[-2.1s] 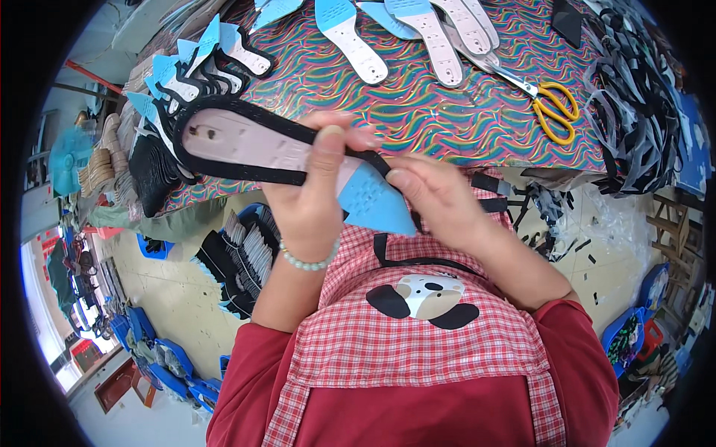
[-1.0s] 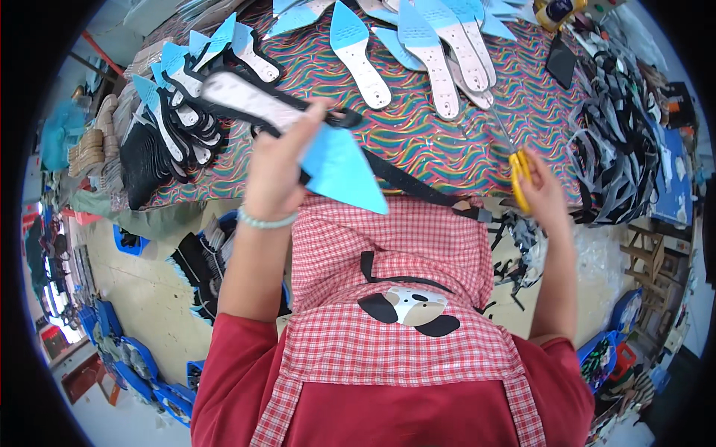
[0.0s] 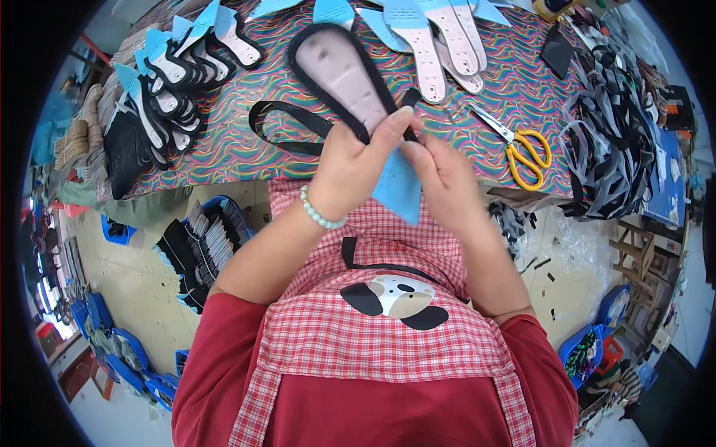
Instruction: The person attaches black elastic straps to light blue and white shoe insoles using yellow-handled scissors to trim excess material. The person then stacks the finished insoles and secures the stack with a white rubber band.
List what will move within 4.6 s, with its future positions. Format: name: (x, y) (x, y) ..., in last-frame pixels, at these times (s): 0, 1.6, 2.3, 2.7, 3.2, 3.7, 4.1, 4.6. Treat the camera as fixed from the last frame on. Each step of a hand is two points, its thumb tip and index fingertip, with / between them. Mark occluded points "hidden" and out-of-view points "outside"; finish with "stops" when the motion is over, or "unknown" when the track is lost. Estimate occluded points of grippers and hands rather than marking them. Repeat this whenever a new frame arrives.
blue and white insole: (333, 11) (319, 46) (327, 150) (331, 147) (304, 143) (351, 89) (354, 100) (269, 96)
long black elastic strap: (280, 123) (369, 157) (378, 167) (365, 182) (359, 159) (385, 173) (368, 169) (378, 123)
left hand: (398, 116)/(405, 118) (321, 22)/(320, 20) (333, 134)/(338, 124) (337, 131)/(361, 107) (293, 113)/(334, 77) (372, 103)/(343, 62) (364, 112)/(373, 96) (286, 68)/(321, 83)
right hand: (426, 151)/(422, 149) (464, 218)/(455, 211) (369, 132)/(376, 121) (365, 148)/(352, 137) (354, 196)/(349, 178) (366, 132)/(376, 125) (374, 91)/(368, 98) (377, 123)/(376, 85)

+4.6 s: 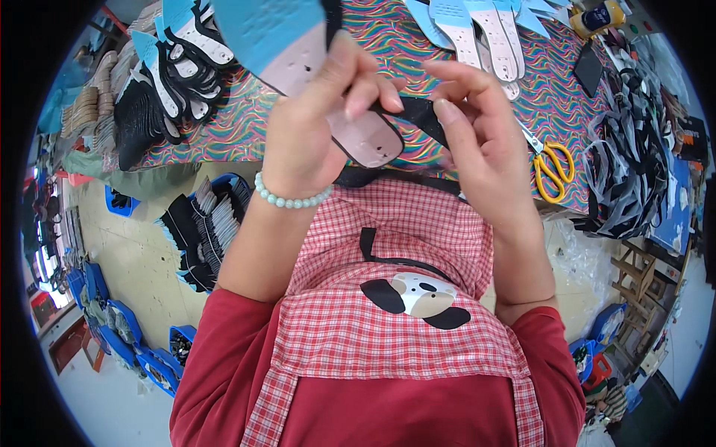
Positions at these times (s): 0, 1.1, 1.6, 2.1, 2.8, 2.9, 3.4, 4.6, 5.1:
yellow-handled scissors: (544, 156) (544, 156) (544, 156) (544, 156) (544, 156) (544, 156) (535, 161) (541, 140) (541, 140)
blue and white insole: (308, 73) (407, 125) (369, 127) (370, 132) (305, 125) (294, 143) (354, 95) (399, 101) (392, 161)
long black elastic strap: (423, 117) (434, 192) (409, 205) (398, 118) (370, 179) (361, 169) (392, 83) hidden (367, 186)
left hand: (339, 43)/(375, 66) (398, 152)/(396, 133) (388, 83)/(405, 76) (391, 115)/(431, 112) (353, 135)/(363, 122) (319, 156)/(326, 149) (361, 73)/(375, 66) (440, 104)/(444, 115) (377, 101)/(419, 43)
right hand: (427, 118)/(428, 78) (463, 127)/(458, 89) (392, 119)/(401, 106) (415, 140)/(410, 128) (386, 187)/(388, 172) (434, 174)/(432, 156) (537, 187)/(552, 156) (440, 139)/(439, 152) (407, 178)/(397, 198)

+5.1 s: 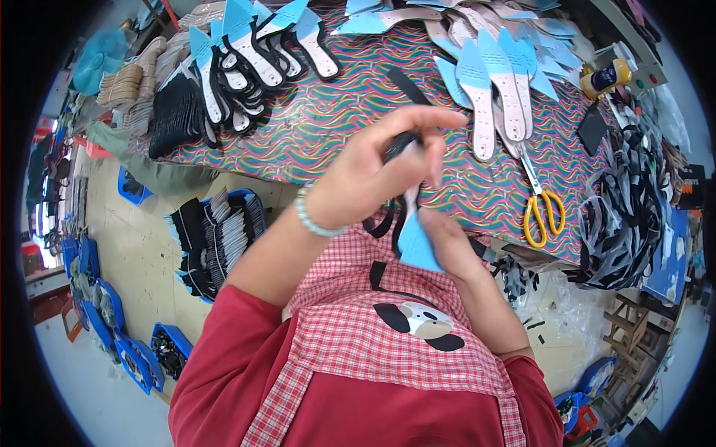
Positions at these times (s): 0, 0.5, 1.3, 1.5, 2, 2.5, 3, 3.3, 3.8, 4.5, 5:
blue and white insole: (411, 201) (223, 42) hidden hidden hidden hidden hidden hidden hidden hidden hidden
blue and white insole: hidden hidden hidden hidden hidden (361, 138) (398, 175) (397, 188) (418, 187) (407, 167) (411, 144)
long black elastic strap: (383, 221) (409, 169) (465, 232) (465, 230) (458, 237) (451, 242) (432, 220) (435, 222) (428, 236) (429, 185) (435, 208)
left hand: (415, 154)/(447, 109) (272, 97)/(270, 50) outside outside outside (345, 145)/(369, 118) (403, 163)/(412, 152) (408, 181)/(413, 167) (434, 175)/(444, 166) (429, 138)/(445, 119) (434, 153)/(439, 142)
right hand: (419, 219)/(407, 235) (396, 98)/(409, 86) (475, 198)/(471, 174) (477, 195)/(473, 173) (473, 196)/(476, 193) (478, 182)/(475, 175) (448, 173)/(446, 162) (440, 190)/(444, 180) (452, 187)/(453, 178) (421, 213)/(419, 207) (461, 165)/(463, 162)

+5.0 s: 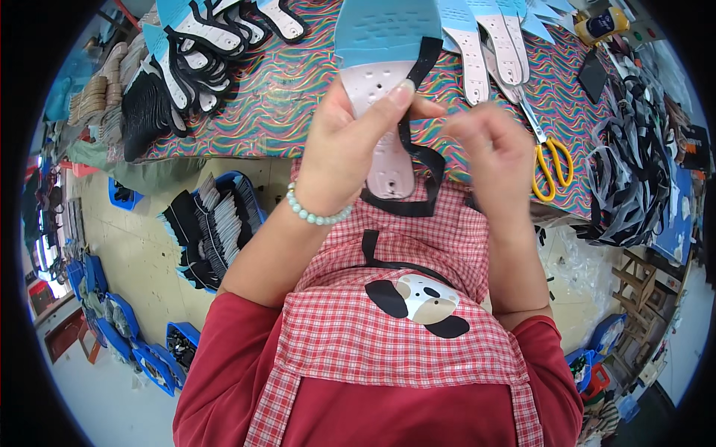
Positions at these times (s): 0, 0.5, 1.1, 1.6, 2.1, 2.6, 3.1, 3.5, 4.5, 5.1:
yellow-handled scissors: (543, 143) (543, 143) (543, 143) (543, 143) (543, 143) (543, 143) (543, 143) (543, 143) (544, 169) (481, 202)
blue and white insole: (386, 89) (357, 75) (319, 80) (418, 141) (407, 145) (435, 132) (433, 104) (347, 127) (371, 116) (393, 115)
long black elastic strap: (425, 162) (423, 170) (438, 139) (458, 140) (443, 203) (462, 124) hidden hidden (435, 114) hidden
left hand: (416, 96)/(421, 84) (385, 71)/(418, 102) (297, 36)/(345, 51) (414, 165)/(414, 137) (436, 111)/(438, 91) (462, 86)/(461, 112) (454, 115)/(440, 108) (383, 143)/(391, 138) (403, 92)/(416, 96) (422, 93)/(435, 98)
right hand: (451, 109)/(453, 105) (446, 107)/(433, 82) (402, 162)/(417, 128) (452, 154)/(452, 120) (448, 137)/(452, 127) (474, 157)/(476, 146) (469, 143)/(454, 130) (463, 182)/(451, 162) (545, 197)/(557, 166) (461, 212)/(492, 157)

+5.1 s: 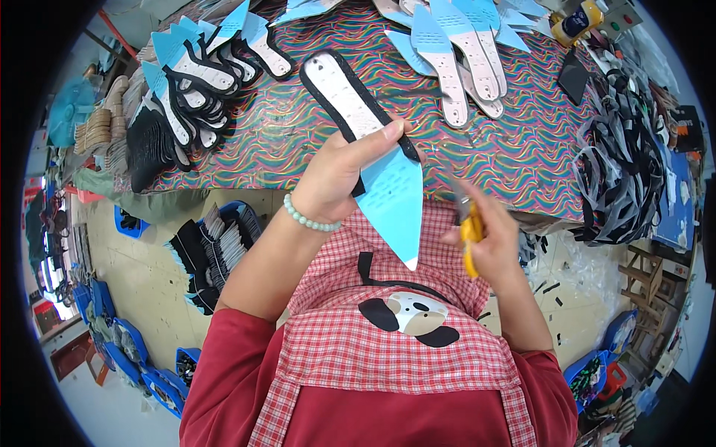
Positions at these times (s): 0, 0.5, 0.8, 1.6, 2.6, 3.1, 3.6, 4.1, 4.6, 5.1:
yellow-handled scissors: (467, 218) (524, 144) stops
blue and white insole: (371, 148) (380, 131) (365, 178) (281, 92) (333, 102) (349, 99) hidden hidden hidden hidden
short black strap offcut: hidden hidden (423, 74) (359, 92) (527, 283) hidden hidden hidden hidden hidden
bunch of black-edged insoles: (192, 84) (192, 84) (192, 84) (192, 84) (192, 84) (192, 84) (201, 80) (321, 87) (337, 95) (363, 102)
left hand: (395, 124)/(409, 127) (427, 143)/(430, 148) (317, 90)/(386, 74) (306, 196)/(316, 139) (334, 155)/(342, 139) (259, 181)/(251, 159) (189, 84)/(174, 81) (325, 123)/(315, 88) (275, 133)/(247, 104) (324, 136)/(294, 91)
right hand: (448, 230)/(472, 174) (425, 200)/(414, 207) (411, 192)/(416, 192) (350, 117)/(350, 104) (533, 266)/(539, 262) (377, 153)/(374, 113) (207, 84)/(226, 35) (367, 130)/(397, 85) (418, 149)/(430, 115) (406, 167)/(422, 131)

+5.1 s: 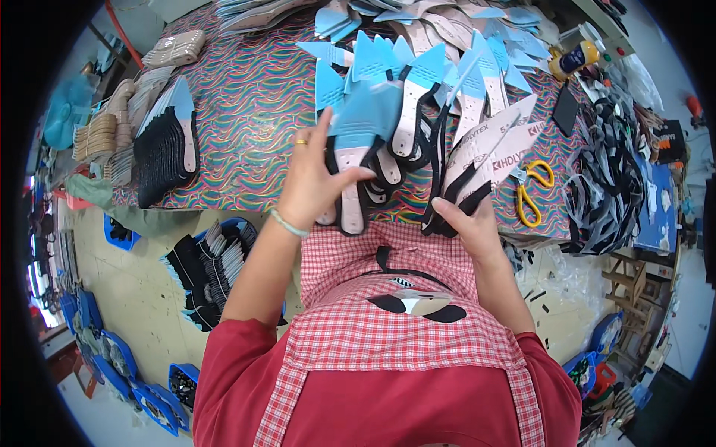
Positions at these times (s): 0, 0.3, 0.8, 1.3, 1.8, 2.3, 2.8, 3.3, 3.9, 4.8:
bunch of black-edged insoles: (397, 140) (416, 137) (403, 109) (269, 126) (373, 166) (389, 165) (366, 146) (387, 142) (370, 142) (370, 142)
black-edged blue and white insole: (330, 53) (330, 53) (330, 53) (330, 53) (330, 53) (330, 53) (330, 53) (341, 54) (304, 55) (296, 81)
left hand: (361, 169)/(333, 123) (409, 153)/(386, 113) (408, 98)/(381, 94) (225, 117)/(230, 112) (352, 136)/(350, 125) (365, 206)/(350, 130) (366, 166)/(309, 125) (384, 188)/(344, 131) (239, 163)/(198, 161) (207, 175)/(233, 145)
right hand: (437, 202)/(448, 170) (388, 212)/(413, 160) (415, 107)/(445, 73) (270, 146)/(289, 111) (381, 168)/(379, 155) (392, 181)/(361, 163) (407, 141)/(424, 120) (364, 66)/(353, 42) (291, 77)/(301, 77) (282, 101)/(278, 116)

